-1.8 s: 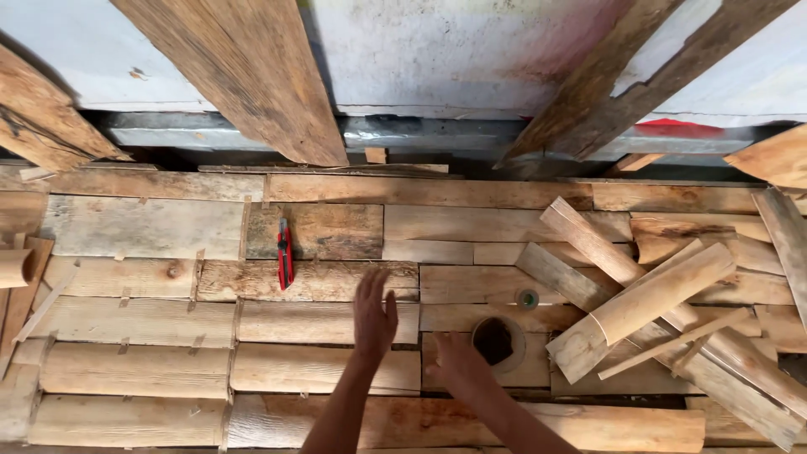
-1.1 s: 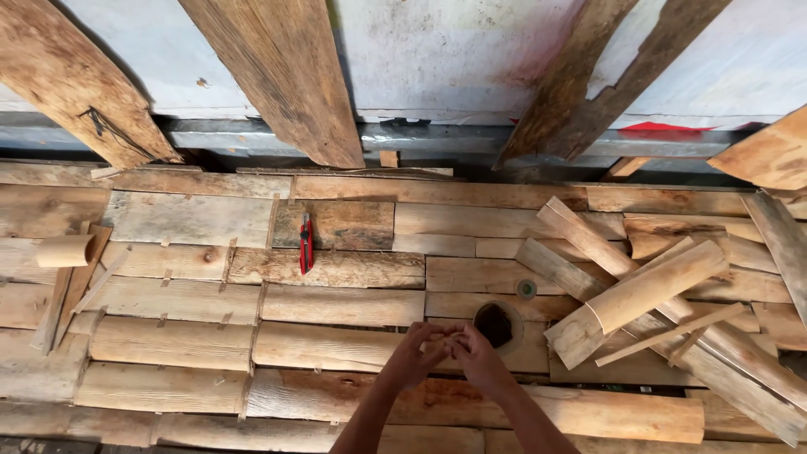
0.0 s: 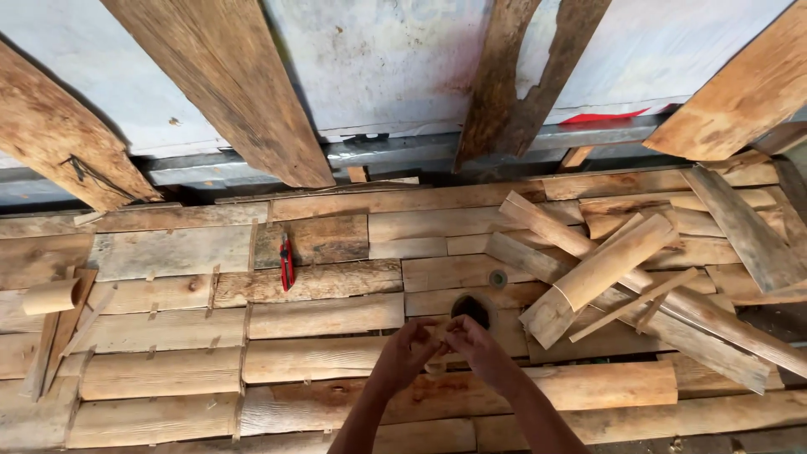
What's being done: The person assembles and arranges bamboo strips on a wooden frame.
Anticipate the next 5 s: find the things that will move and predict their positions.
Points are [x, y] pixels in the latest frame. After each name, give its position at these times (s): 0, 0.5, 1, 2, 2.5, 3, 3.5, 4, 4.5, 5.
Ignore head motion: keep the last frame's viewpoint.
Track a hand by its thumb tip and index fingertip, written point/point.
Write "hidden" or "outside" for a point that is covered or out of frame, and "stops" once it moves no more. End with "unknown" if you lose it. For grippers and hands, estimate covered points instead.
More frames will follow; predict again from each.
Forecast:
thin tan tape strip: [439, 332] [437, 332] [446, 324] [472, 316] [472, 314] [467, 329] [438, 344] [436, 332] [478, 311] [482, 313]
left hand: [437, 342]/[435, 324] [423, 332]/[420, 341] [427, 326]/[434, 335] [458, 329]/[451, 346] [462, 326]/[458, 346] [458, 340]/[455, 353] [414, 363]/[410, 380] [417, 350]/[417, 365] [468, 325]/[468, 340] [468, 328]/[464, 347]
right hand: [449, 333]/[444, 333] [471, 330]/[467, 328] [485, 313]/[476, 314] [496, 296]/[529, 290] [461, 319]/[501, 306] [467, 321]/[507, 306] [469, 316]/[508, 305] [458, 327]/[457, 343] [499, 293]/[502, 289] [466, 321]/[505, 307]

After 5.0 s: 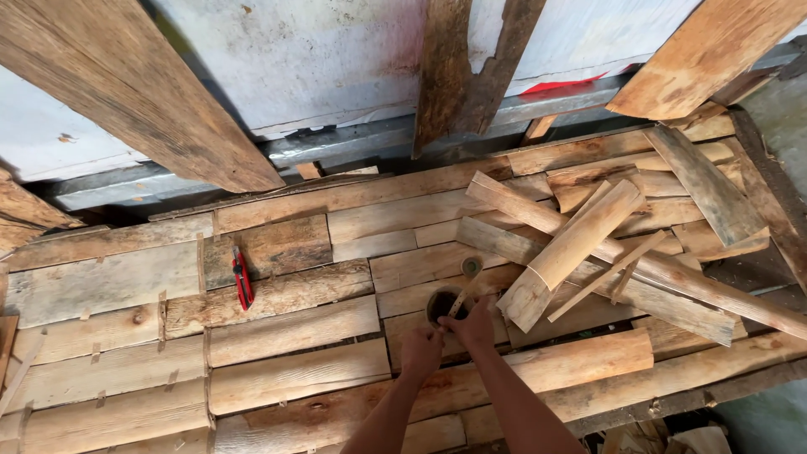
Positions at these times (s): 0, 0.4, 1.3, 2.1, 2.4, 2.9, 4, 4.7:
thin tan tape strip: [455, 308] [434, 333] [398, 347] [384, 337] [363, 328] [347, 309] [325, 285] [324, 281]
left hand: [442, 327]/[440, 347] [411, 350]/[412, 368] [357, 379]/[358, 398] [350, 387]/[354, 407] [341, 392]/[349, 407] [353, 377]/[354, 375] [310, 247]/[313, 214] [313, 250]/[317, 218]
right hand: [440, 318]/[478, 297] [444, 314]/[474, 301] [448, 306]/[450, 297] [420, 283]/[423, 280] [381, 266]/[384, 265] [341, 242]/[344, 241] [330, 221]/[332, 220] [328, 220]/[334, 219]

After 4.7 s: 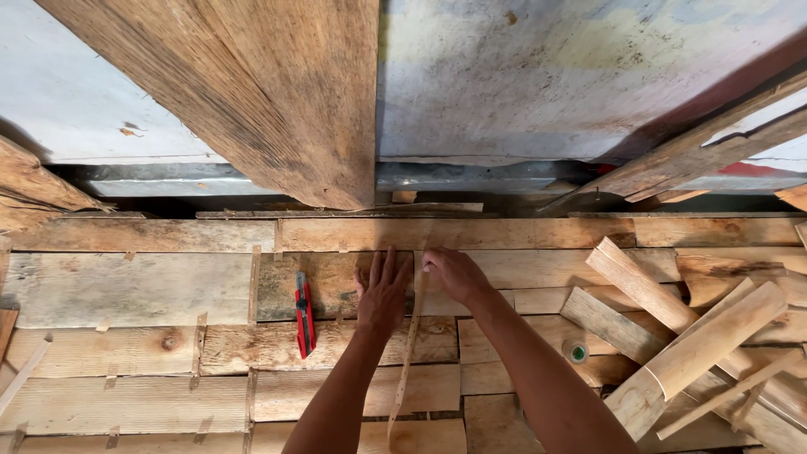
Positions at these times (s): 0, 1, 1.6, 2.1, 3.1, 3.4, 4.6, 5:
left hand: [396, 295]/[407, 258] [393, 293]/[402, 259] [391, 295]/[401, 260] [393, 288]/[401, 258] [394, 287]/[397, 260] [395, 288]/[398, 261] [400, 279]/[402, 262] [402, 279]/[404, 262]
right hand: [425, 267]/[432, 268] [415, 243]/[418, 243] [413, 242]/[416, 241] [412, 240]/[415, 239] [426, 249]/[428, 250] [418, 246]/[428, 250] [405, 245]/[431, 254] [411, 243]/[431, 252]

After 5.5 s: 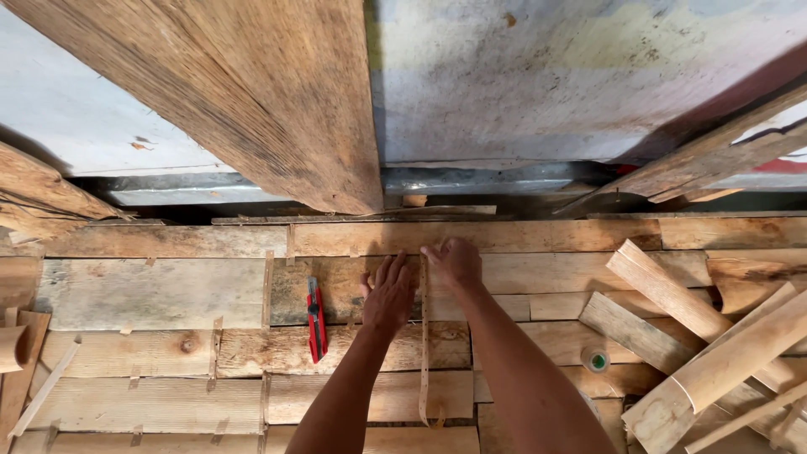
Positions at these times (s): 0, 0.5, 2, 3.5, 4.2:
left hand: [412, 283]/[410, 263] [413, 281]/[410, 258] [418, 309]/[410, 274] stops
right hand: [420, 247]/[441, 256] [418, 253]/[445, 256] [423, 260]/[446, 260] [422, 264]/[447, 255] [425, 271]/[445, 260]

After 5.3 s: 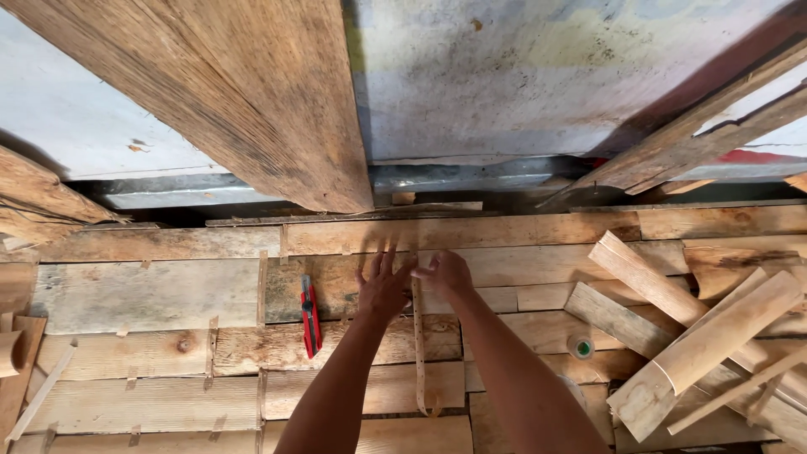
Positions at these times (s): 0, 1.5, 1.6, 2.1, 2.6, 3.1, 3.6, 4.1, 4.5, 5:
left hand: [406, 302]/[414, 260] [417, 298]/[412, 258] [416, 299]/[411, 260] [415, 302]/[412, 260] [410, 300]/[413, 258] [403, 299]/[414, 266] [417, 310]/[412, 270] [417, 311]/[414, 273] [420, 326]/[413, 267] [419, 323]/[412, 263]
right hand: [412, 274]/[434, 271] [412, 300]/[428, 260] [412, 297]/[428, 256] [411, 300]/[428, 260] [416, 313]/[429, 270] [414, 307]/[429, 276] [417, 301]/[427, 274] [417, 292]/[431, 278] [415, 291]/[429, 277] [415, 310]/[434, 296]

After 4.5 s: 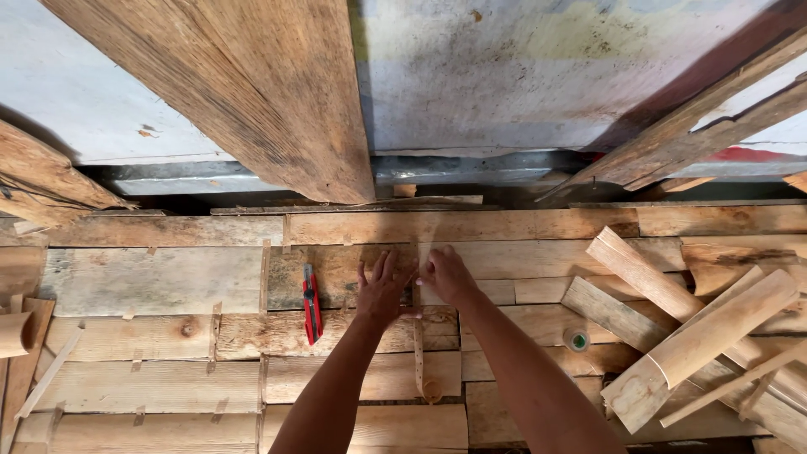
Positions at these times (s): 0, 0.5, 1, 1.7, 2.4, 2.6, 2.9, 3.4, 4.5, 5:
thin tan tape strip: [419, 328] [418, 329] [418, 333] [418, 333] [416, 333] [416, 334] [416, 334] [415, 334] [452, 355] [407, 344]
left hand: [421, 319]/[416, 260] [421, 316]/[415, 256] [420, 322]/[415, 259] [417, 326]/[413, 264] [430, 355]/[405, 348] [421, 354]/[409, 346] [425, 348]/[412, 351] [420, 344]/[417, 357] [464, 357]/[461, 356] [403, 341]/[404, 344]
right hand: [417, 284]/[432, 270] [417, 303]/[436, 290] [416, 305]/[436, 287] [416, 313]/[435, 289] [415, 314]/[436, 276] [415, 315]/[435, 280] [412, 306]/[434, 289] [412, 314]/[434, 278] [414, 325]/[437, 278] [415, 327]/[430, 279]

